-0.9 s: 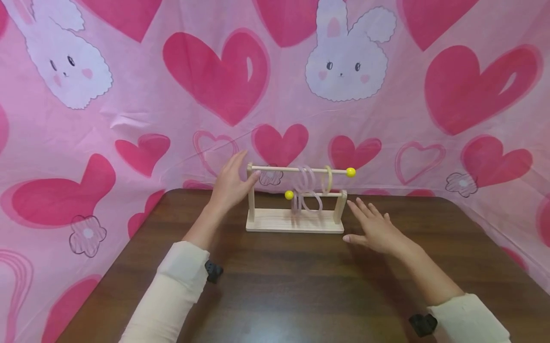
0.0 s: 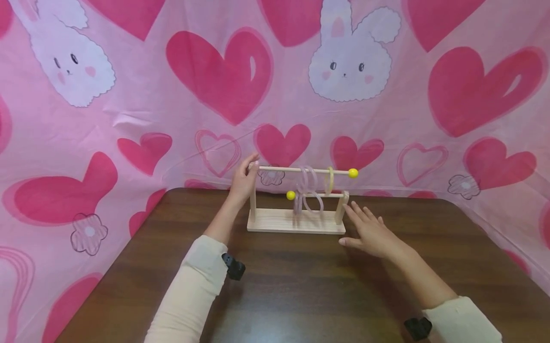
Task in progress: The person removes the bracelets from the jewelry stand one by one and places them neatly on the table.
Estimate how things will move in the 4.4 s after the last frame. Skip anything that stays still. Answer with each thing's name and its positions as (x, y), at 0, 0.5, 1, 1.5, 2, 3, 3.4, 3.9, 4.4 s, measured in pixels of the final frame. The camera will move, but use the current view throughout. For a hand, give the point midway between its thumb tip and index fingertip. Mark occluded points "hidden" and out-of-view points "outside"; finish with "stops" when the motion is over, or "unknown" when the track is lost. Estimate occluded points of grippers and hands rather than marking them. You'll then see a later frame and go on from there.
right hand: (343, 224) (344, 205) (338, 189) (331, 189) (329, 188) (327, 190) (331, 187) (333, 186) (336, 185)

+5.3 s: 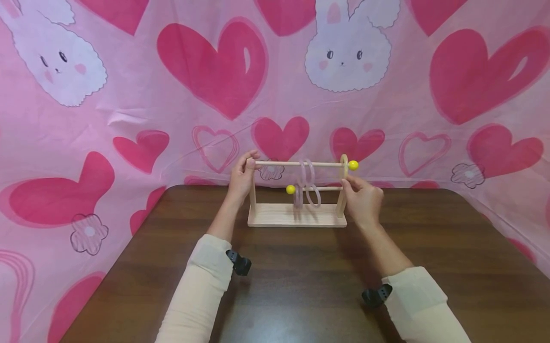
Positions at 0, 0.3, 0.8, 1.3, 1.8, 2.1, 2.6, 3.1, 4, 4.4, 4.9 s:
yellow bangle: (345, 167) (354, 165) (361, 164) (367, 161) (359, 158) (348, 159) (327, 174) (309, 193) (288, 228) (284, 241) (287, 253)
right hand: (347, 177) (356, 175) (365, 174) (370, 172) (364, 169) (357, 170) (338, 180) (321, 198) (301, 230) (296, 241) (298, 250)

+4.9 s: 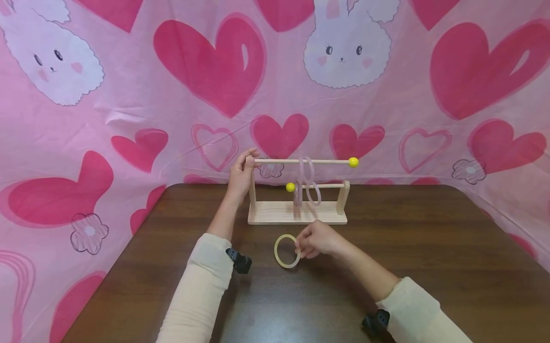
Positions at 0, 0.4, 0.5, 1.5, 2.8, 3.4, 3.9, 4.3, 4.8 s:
right hand: (298, 248) (296, 249) (295, 249) (295, 252) (305, 211) (314, 198) (318, 189) (322, 180) (322, 173)

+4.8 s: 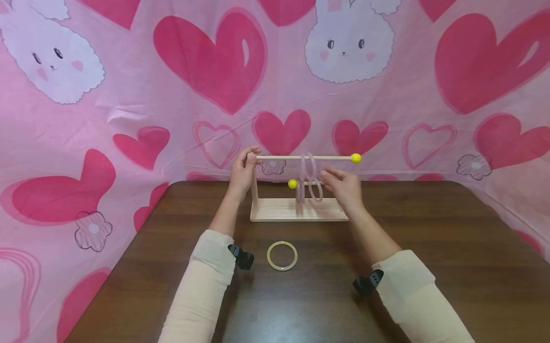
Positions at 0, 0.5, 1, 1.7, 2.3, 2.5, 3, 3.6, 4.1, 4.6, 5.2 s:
translucent pink bangle: (311, 166) (311, 166) (310, 166) (311, 166) (314, 164) (314, 164) (316, 163) (319, 162) (326, 161) (333, 159) (339, 158)
right hand: (324, 170) (317, 170) (313, 170) (316, 171) (319, 169) (319, 169) (322, 168) (325, 168) (332, 168) (337, 166) (343, 166)

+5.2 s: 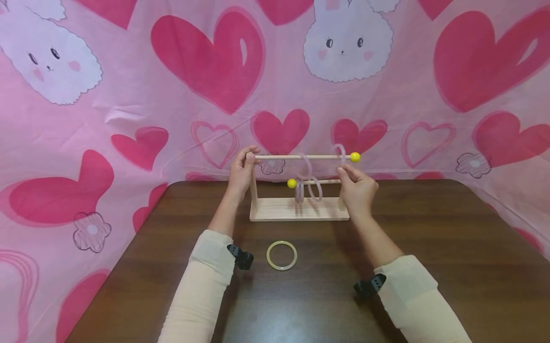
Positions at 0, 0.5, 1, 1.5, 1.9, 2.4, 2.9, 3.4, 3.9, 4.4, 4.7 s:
translucent pink bangle: (338, 157) (343, 157) (350, 158) (356, 159) (366, 161) (374, 164) (380, 164) (372, 172) (364, 180) (350, 194) (342, 205)
right hand: (342, 165) (347, 164) (354, 166) (361, 168) (373, 168) (385, 171) (393, 171) (385, 176) (378, 183) (362, 196) (357, 205)

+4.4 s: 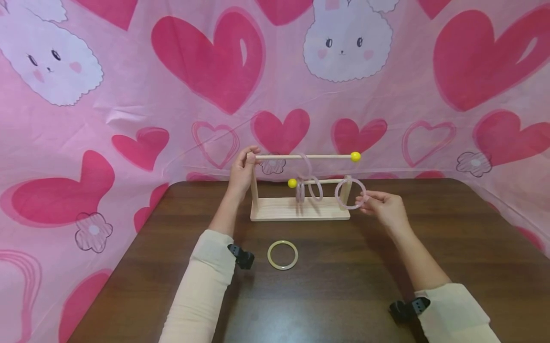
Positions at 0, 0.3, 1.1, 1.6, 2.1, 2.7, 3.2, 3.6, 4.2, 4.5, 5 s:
translucent pink bangle: (351, 193) (342, 204) (327, 232) (320, 244) (319, 251) stops
right hand: (363, 195) (357, 204) (339, 228) (333, 240) (330, 246) (329, 247) (330, 246) (332, 244) (330, 234) (327, 223) (325, 202)

